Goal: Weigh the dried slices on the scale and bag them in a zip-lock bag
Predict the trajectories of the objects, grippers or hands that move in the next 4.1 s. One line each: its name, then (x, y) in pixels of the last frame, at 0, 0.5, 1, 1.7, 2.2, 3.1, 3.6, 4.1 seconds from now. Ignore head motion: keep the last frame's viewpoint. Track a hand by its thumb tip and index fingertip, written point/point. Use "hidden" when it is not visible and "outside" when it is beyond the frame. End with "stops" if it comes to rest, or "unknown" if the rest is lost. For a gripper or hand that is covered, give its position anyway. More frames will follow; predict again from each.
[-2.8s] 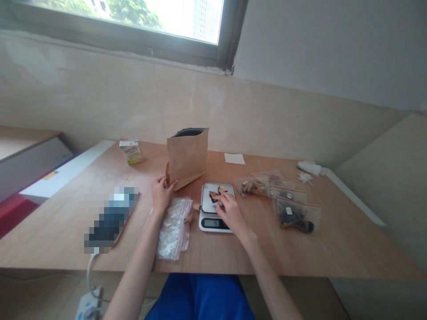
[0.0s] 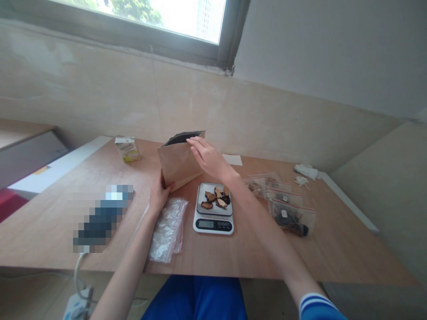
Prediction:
brown paper pouch: (181, 162) (187, 178) (186, 178) (185, 161) stops
stack of empty zip-lock bags: (168, 229) (168, 229) (168, 229) (168, 229) (168, 229) (168, 229) (168, 236) (158, 232)
left hand: (175, 182)/(169, 170) (173, 186)/(174, 177) (171, 184)/(172, 177) (174, 181)/(170, 178) (169, 181)/(158, 170) (168, 189)/(171, 196) (165, 189)/(168, 194) (189, 237)/(183, 243)

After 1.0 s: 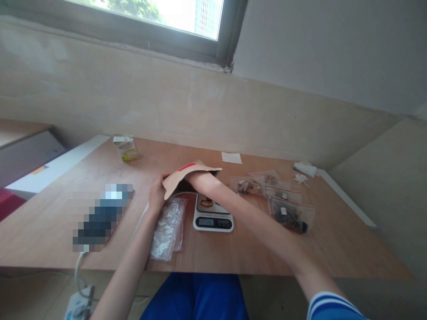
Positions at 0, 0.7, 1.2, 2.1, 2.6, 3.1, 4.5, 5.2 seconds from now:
brown paper pouch: (185, 177) (185, 159) (184, 156) stops
clear zip-lock bag: hidden hidden hidden hidden hidden (168, 227) (170, 216) (169, 214)
dark dried slice: hidden hidden hidden hidden hidden hidden (226, 194) (228, 203)
stack of empty zip-lock bags: (167, 228) (167, 228) (167, 228) (167, 228) (168, 234) (158, 231) (176, 230) (176, 230)
left hand: (170, 183)/(172, 176) (173, 180)/(170, 177) (169, 179)/(157, 169) (167, 188)/(171, 194) (164, 188)/(168, 193) (190, 235)/(183, 241) (163, 213)/(159, 225) (163, 210)/(159, 223)

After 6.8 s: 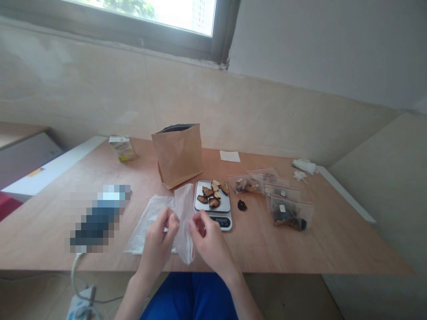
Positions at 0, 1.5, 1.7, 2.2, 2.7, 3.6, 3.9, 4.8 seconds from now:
clear zip-lock bag: (183, 222) (185, 196) (181, 195) (179, 197) (184, 197) stops
bunch of dried slices: (212, 194) (212, 194) (206, 194) (209, 194) (185, 201) (184, 203) (188, 204) (186, 200)
left hand: (171, 215)/(170, 227) (173, 185)/(180, 177) (165, 188)/(174, 180) (161, 191)/(172, 191) (169, 191)/(176, 181) (166, 193)/(175, 186) (171, 193)/(179, 184) unknown
right hand: (193, 219)/(195, 225) (209, 180)/(204, 173) (201, 200)/(199, 187) (201, 202)/(199, 197) (195, 183)/(189, 178) (213, 178)/(214, 186) (221, 159)/(206, 171) (183, 187)/(182, 177)

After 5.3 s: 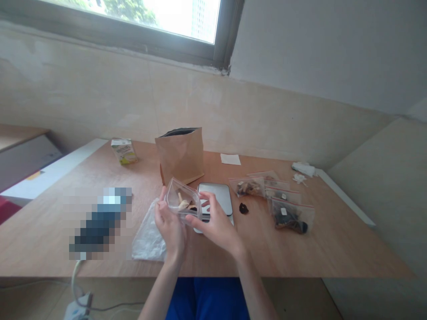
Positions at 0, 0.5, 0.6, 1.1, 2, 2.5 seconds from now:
clear zip-lock bag: (185, 203) (195, 197) (193, 198) (199, 208) (216, 219) (217, 223)
bunch of dried slices: (186, 204) (199, 204) (199, 206) (204, 212) (224, 224) (226, 229)
left hand: (164, 199)/(166, 188) (182, 204)/(177, 199) (189, 205)/(189, 199) (199, 213)/(195, 203) (195, 202)/(197, 206) (192, 205)/(194, 205)
right hand: (191, 213)/(199, 194) (220, 198)/(217, 200) (221, 199)/(215, 200) (227, 202)/(220, 196) (248, 207)/(233, 203) (248, 210)/(240, 211)

